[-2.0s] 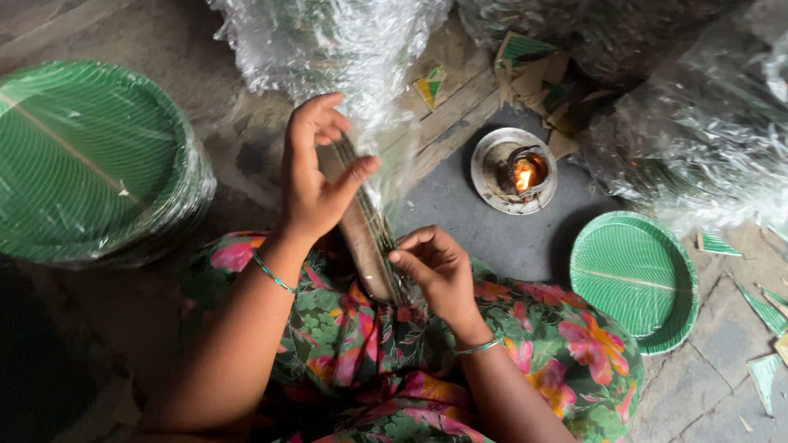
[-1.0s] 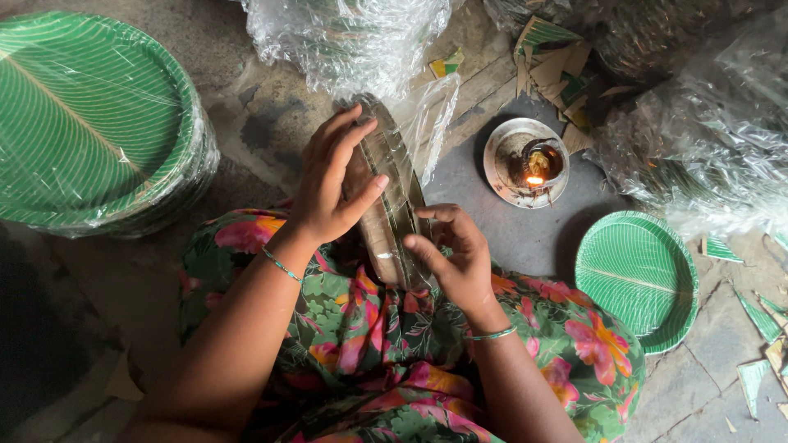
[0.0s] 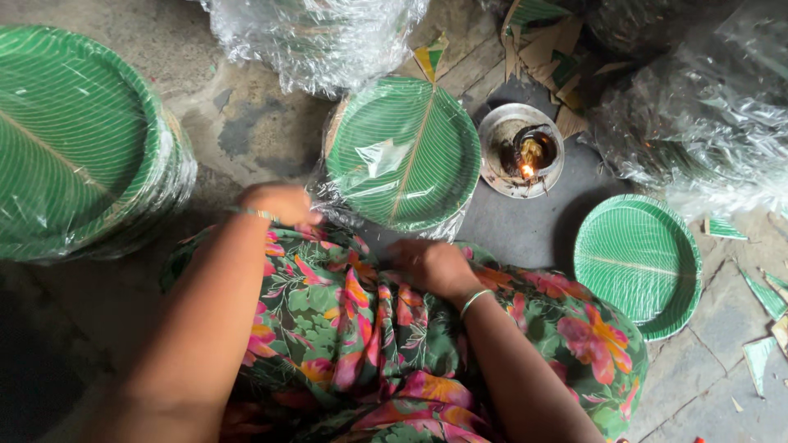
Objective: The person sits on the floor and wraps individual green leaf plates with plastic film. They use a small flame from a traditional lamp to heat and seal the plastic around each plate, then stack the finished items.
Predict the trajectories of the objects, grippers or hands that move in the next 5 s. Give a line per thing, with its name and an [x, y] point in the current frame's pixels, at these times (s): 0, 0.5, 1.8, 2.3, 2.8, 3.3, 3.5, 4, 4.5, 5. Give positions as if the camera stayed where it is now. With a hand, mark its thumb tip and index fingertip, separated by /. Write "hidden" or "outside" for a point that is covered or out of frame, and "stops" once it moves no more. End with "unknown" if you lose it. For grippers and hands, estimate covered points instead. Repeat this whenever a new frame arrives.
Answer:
plastic-wrapped pack of green leaf plates: [401, 155] [404, 158] [445, 53] [413, 202] [415, 204] [402, 220] [415, 230] [420, 213] [407, 205] [396, 185]
left hand: [320, 220]/[309, 212] [370, 159]/[307, 140] [337, 86]/[333, 74] [395, 116]/[390, 111] [413, 110]/[410, 107] [372, 146]/[372, 142] [342, 117]/[350, 129] [348, 140]/[345, 155] [368, 182]/[345, 159] [350, 192]/[336, 128]
right hand: [397, 271]/[389, 256] [424, 213]/[441, 213] [512, 174]/[500, 187] [496, 179]/[495, 183] [498, 186]/[508, 187] [396, 180]/[413, 156] [366, 161]/[366, 132] [508, 160]/[504, 163] [496, 183]/[492, 191] [477, 213]/[485, 208]

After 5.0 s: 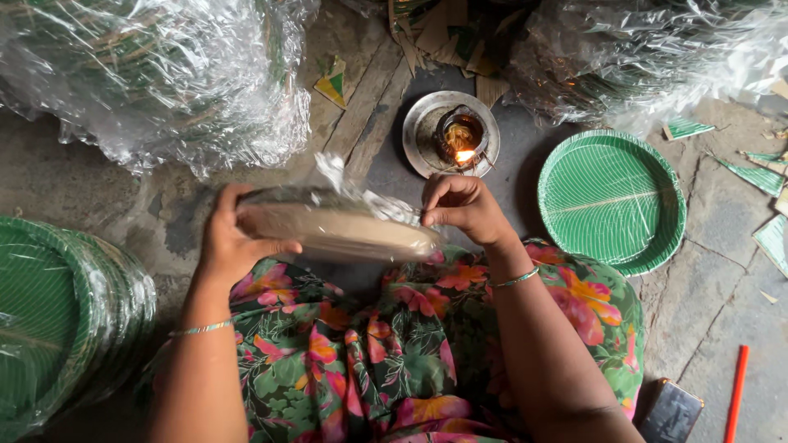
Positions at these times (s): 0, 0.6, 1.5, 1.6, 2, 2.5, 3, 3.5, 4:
plastic-wrapped pack of green leaf plates: [339, 224] [337, 195] [333, 60] [334, 159] [365, 223] [381, 222] [352, 254] [366, 239] [369, 213]
left hand: [297, 248]/[260, 194] [295, 249]/[274, 229] [226, 136]/[220, 128] [230, 148]/[228, 141] [295, 161]/[289, 161] [310, 167]/[308, 170] [348, 192]/[350, 185] [292, 151]/[289, 164] [313, 197]/[297, 192]
right hand: [427, 218]/[432, 211] [418, 234]/[418, 231] [456, 156]/[447, 161] [459, 166]/[451, 175] [443, 182]/[442, 179] [451, 168]/[468, 174] [393, 204]/[386, 198] [422, 172]/[421, 175] [454, 173]/[455, 177]

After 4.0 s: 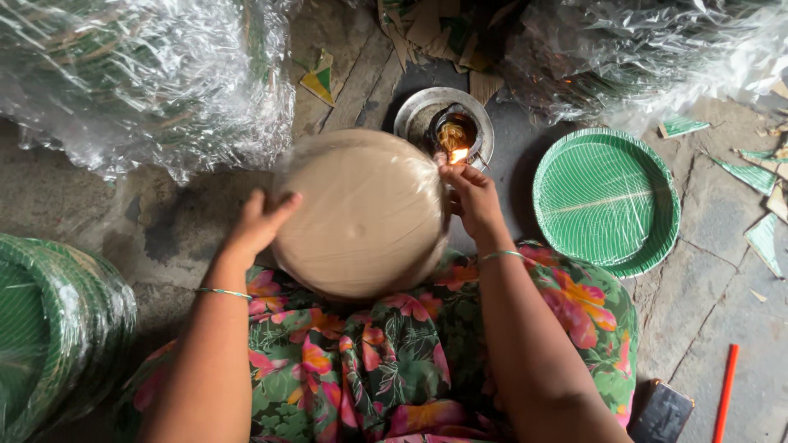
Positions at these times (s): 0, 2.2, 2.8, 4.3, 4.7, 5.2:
plastic-wrapped pack of green leaf plates: [359, 215] outside stops
plastic-wrapped pack of green leaf plates: hidden outside [320, 179] [397, 12] [340, 228] [378, 231]
right hand: [447, 173]/[448, 177] [411, 194]/[414, 127] [437, 228]/[434, 229] [413, 138]/[413, 170] [412, 170]/[419, 174] [452, 176]/[461, 173]

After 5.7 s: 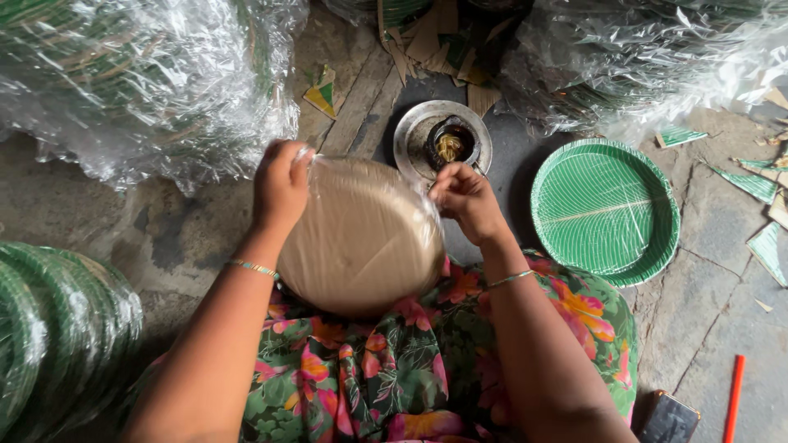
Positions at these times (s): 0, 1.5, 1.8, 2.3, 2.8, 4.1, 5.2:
plastic-wrapped pack of green leaf plates: [357, 236] [358, 236] [336, 242] [332, 213] [349, 240] [379, 233] [365, 252]
left hand: [311, 155]/[308, 149] [305, 229]/[272, 210] [281, 242]/[257, 203] [300, 264]/[284, 206] [255, 270]/[251, 268] [319, 165]/[312, 170] [303, 163]/[294, 171]
right hand: [432, 194]/[441, 182] [444, 181]/[446, 189] [419, 224]/[424, 216] [401, 234]/[408, 222] [460, 267]/[466, 258] [453, 178]/[469, 183] [415, 178]/[417, 182]

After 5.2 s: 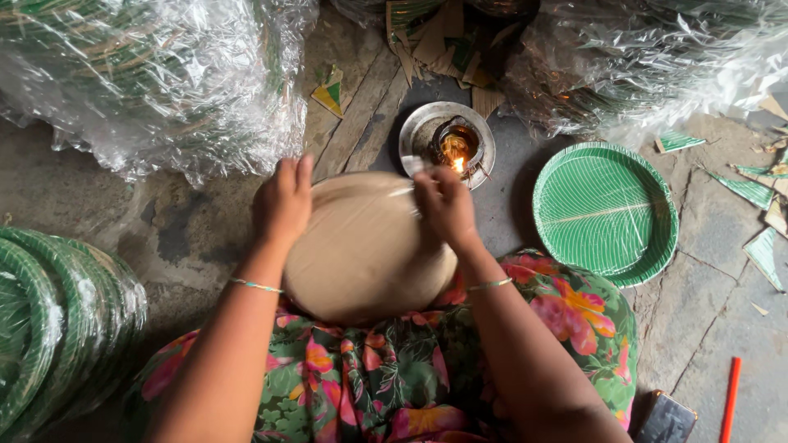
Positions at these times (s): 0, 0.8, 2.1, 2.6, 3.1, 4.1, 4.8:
plastic-wrapped pack of green leaf plates: [369, 249] [334, 236] outside stops
plastic-wrapped pack of green leaf plates: hidden hidden outside outside [191, 71] [329, 209] [333, 193]
left hand: [310, 160]/[300, 167] [291, 260]/[249, 210] [8, 198]/outside outside unknown
right hand: [420, 177]/[421, 181] [427, 228]/[416, 213] [420, 276]/[424, 270] [413, 284]/[416, 277] [397, 190]/[394, 137] [391, 230]/[419, 205] [430, 220]/[422, 216]

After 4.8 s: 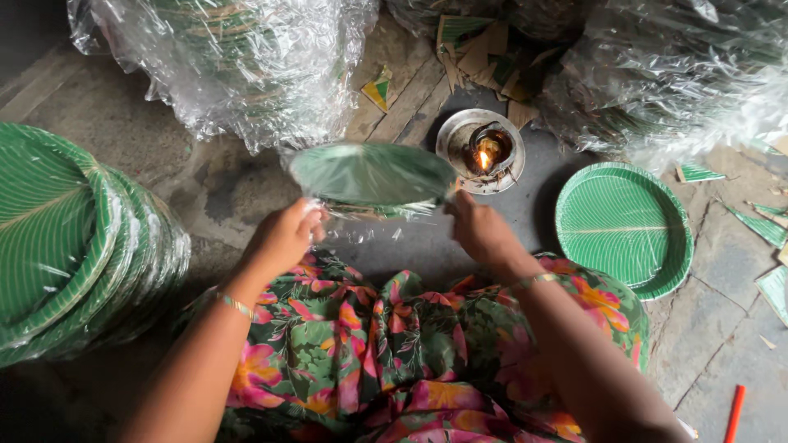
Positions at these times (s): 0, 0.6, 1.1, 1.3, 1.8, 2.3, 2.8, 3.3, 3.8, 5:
plastic-wrapped pack of green leaf plates: [373, 176] [406, 59] [397, 226] [406, 228] [395, 215] [396, 246] [412, 231] [387, 218] [359, 201] [366, 191]
left hand: [322, 220]/[325, 216] [306, 127]/[301, 123] [370, 149]/[366, 146] [394, 143]/[388, 142] [373, 132]/[371, 129] [314, 142]/[324, 157] [359, 227]/[346, 212] [341, 202]/[320, 191] [333, 226]/[304, 179] [320, 247]/[306, 246]
right hand: [458, 213]/[451, 210] [459, 170]/[454, 187] [463, 186]/[463, 190] [474, 190]/[476, 186] [458, 200]/[462, 187] [346, 183]/[342, 167] [491, 174]/[486, 181] [474, 183]/[473, 191] [453, 204]/[453, 198] [420, 252]/[425, 240]

